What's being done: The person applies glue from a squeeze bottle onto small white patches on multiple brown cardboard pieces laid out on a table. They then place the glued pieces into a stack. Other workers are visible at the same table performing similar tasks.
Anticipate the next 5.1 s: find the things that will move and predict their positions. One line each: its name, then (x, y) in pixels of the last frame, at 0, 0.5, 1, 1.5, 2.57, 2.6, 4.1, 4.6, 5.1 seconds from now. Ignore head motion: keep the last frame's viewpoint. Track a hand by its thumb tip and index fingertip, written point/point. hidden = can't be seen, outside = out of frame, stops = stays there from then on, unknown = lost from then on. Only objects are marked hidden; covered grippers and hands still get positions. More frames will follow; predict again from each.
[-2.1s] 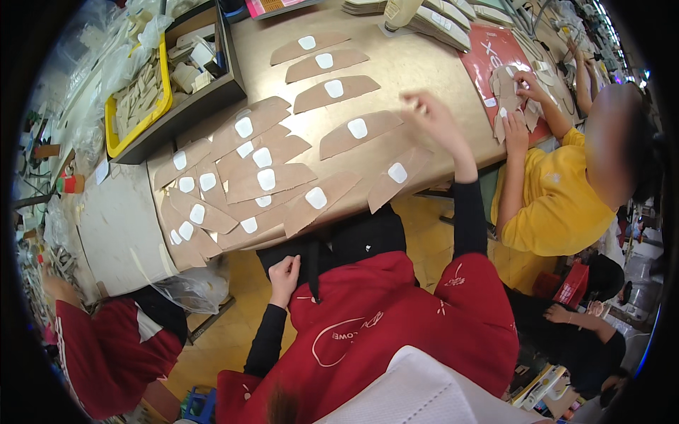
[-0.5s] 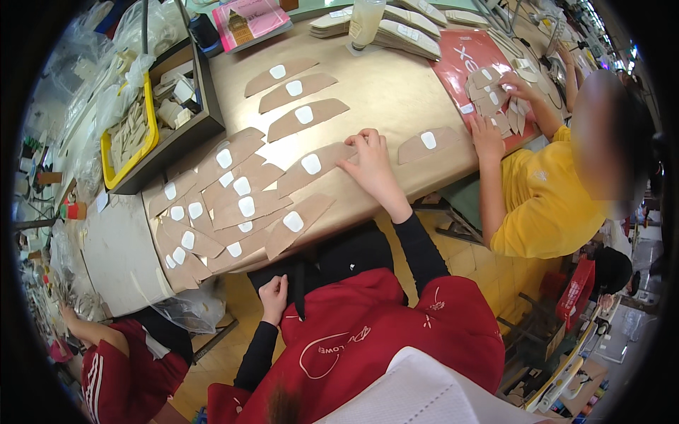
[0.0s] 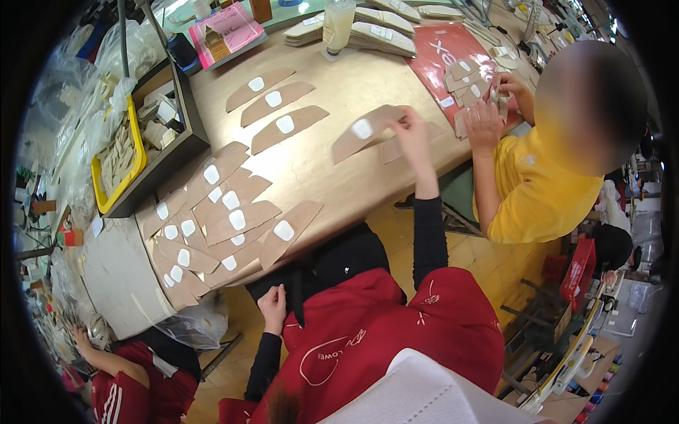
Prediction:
brown piece with white patch: (362, 129) (386, 136) stops
brown piece with white patch: (285, 125) (285, 125) (281, 129) (394, 109) (384, 121) stops
brown piece with white patch: (274, 100) (274, 100) (274, 100) (274, 100) (328, 99) (343, 97) (386, 104) stops
brown piece with white patch: (256, 85) (256, 85) (256, 85) (256, 85) (256, 85) (256, 85) (379, 77) (381, 89) (381, 89)
right hand: (387, 123)/(391, 111) (426, 113)/(439, 99) (316, 120)/(318, 108) (422, 99)/(424, 91) (353, 85)/(353, 75) (371, 83)/(371, 73) (406, 67)/(409, 62) (369, 89)/(373, 80) (312, 215)/(302, 199)

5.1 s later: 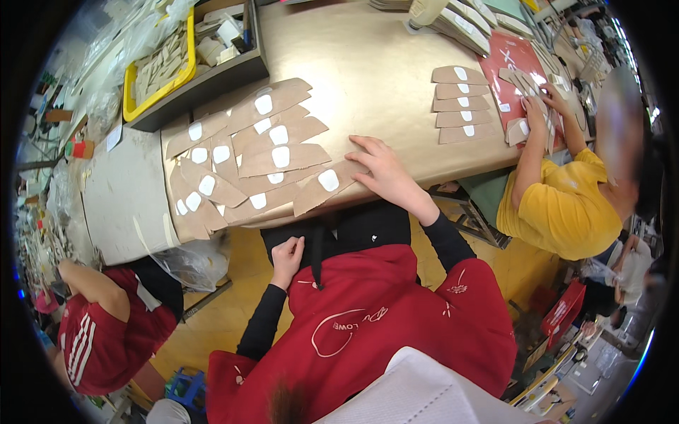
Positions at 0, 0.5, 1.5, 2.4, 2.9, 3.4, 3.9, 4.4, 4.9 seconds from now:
brown piece with white patch: (279, 135) (275, 138) (476, 129) stops
brown piece with white patch: (263, 105) (263, 105) (263, 105) (275, 101) (396, 115) (470, 106) stops
brown piece with white patch: hidden hidden hidden (278, 89) (371, 107) (372, 110) (372, 110) (414, 96) (458, 92)
right hand: (357, 173)/(351, 154) (314, 137)/(316, 123) (497, 127)/(505, 121) (317, 91)/(317, 79) (429, 119)/(430, 110) (500, 111)/(500, 104) (445, 108)/(447, 99) (451, 92)/(452, 85) (420, 99)/(424, 88)

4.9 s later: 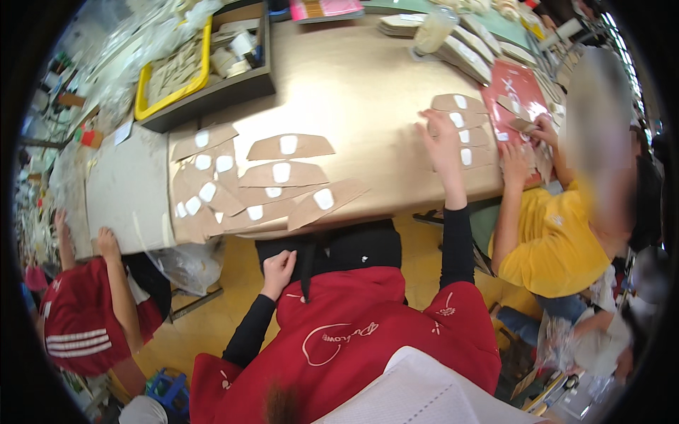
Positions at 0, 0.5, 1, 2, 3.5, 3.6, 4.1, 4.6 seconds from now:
brown piece with white patch: (289, 145) (291, 144) (453, 101) stops
brown piece with white patch: (281, 173) (281, 173) (281, 173) (326, 141) (460, 115) stops
brown piece with white patch: hidden hidden hidden (274, 186) (440, 131) (458, 134) stops
brown piece with white patch: (274, 192) (274, 192) (274, 192) (274, 192) (274, 192) (274, 192) (274, 192) (379, 140)
right hand: (419, 126)/(424, 114) (325, 144)/(326, 135) (482, 98)/(486, 90) (358, 136)/(359, 129) (466, 128)/(469, 121) (488, 133)/(496, 126) (307, 173)/(310, 154) (417, 141)/(416, 135)

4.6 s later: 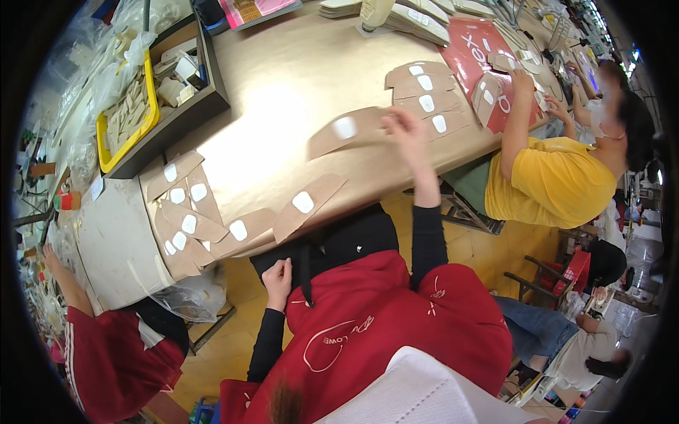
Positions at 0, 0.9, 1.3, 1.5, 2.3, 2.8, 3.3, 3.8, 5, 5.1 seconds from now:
brown piece with white patch: (345, 128) (430, 117) (430, 117) (430, 117) hidden hidden hidden hidden hidden hidden
brown piece with white patch: (238, 230) (239, 233) (254, 173) (338, 113) (427, 121) stops
right hand: (385, 120)/(383, 113) (274, 227)/(263, 211) (290, 150)/(286, 143) (377, 112)/(377, 101) (564, 390)/(592, 402) unknown

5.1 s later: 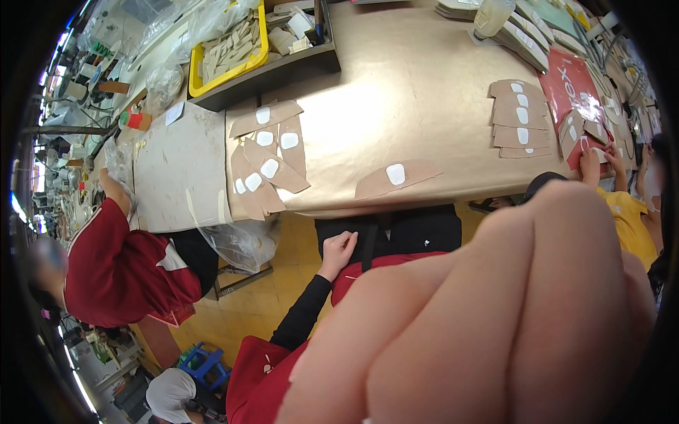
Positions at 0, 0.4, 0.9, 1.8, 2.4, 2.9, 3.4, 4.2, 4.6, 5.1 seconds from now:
brown piece with white patch: (253, 182) (253, 182) (253, 182) (253, 182) (253, 182) (253, 182) (253, 181) (380, 177) (464, 121) (526, 96)
brown piece with white patch: (240, 185) (240, 185) (240, 185) (240, 185) (240, 185) (240, 185) (240, 186) (365, 159) (470, 103) (527, 84)
left hand: (355, 233)/(350, 241) (355, 234)/(350, 241) (355, 234)/(350, 242) (275, 230)/(269, 224) (245, 211)/(230, 214) (265, 195)/(240, 197) (265, 194)/(247, 192) (368, 195)/(357, 162) (329, 170)/(323, 150) (347, 167)/(350, 165)
right hand: (414, 420)/outside (414, 416)/outside (441, 422)/outside unknown

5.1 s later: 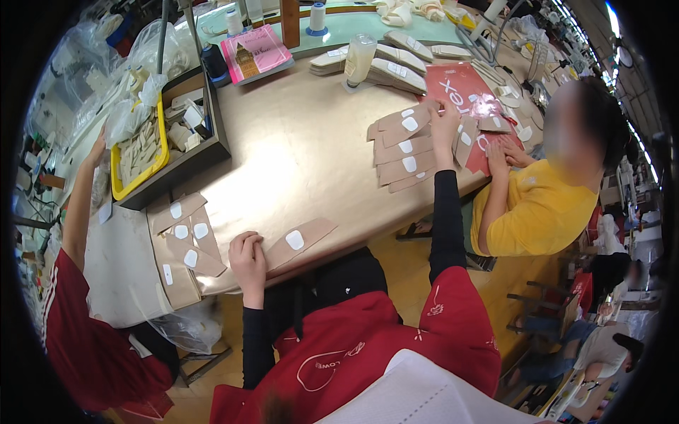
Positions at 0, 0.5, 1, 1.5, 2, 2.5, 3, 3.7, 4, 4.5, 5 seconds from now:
brown piece with white patch: (176, 210) (176, 210) (176, 210) (176, 210) (176, 210) (177, 215) (192, 232) (191, 234) (192, 233) (275, 179) (297, 154)
brown piece with white patch: (201, 230) (201, 230) (201, 230) (201, 230) (201, 230) (201, 230) (201, 230) (201, 230) (206, 236) (283, 196) (284, 194)
left hand: (256, 243)/(258, 240) (255, 243)/(258, 240) (256, 243)/(258, 240) (257, 243)/(258, 239) (261, 241)/(262, 238) (263, 241)/(262, 238) (261, 242)/(262, 239) (262, 242)/(262, 239) (262, 242)/(261, 239) (275, 239)/(264, 217) (272, 239)/(269, 222)
right hand: (430, 109)/(436, 101) (431, 112)/(433, 106) (434, 107)/(432, 106) (440, 112)/(443, 107) (276, 186)/(270, 181) (208, 198)/(205, 190) (229, 200)/(221, 190) (210, 217)/(198, 204) (217, 213)/(213, 205) (306, 179)/(308, 178) (325, 167)/(326, 165)

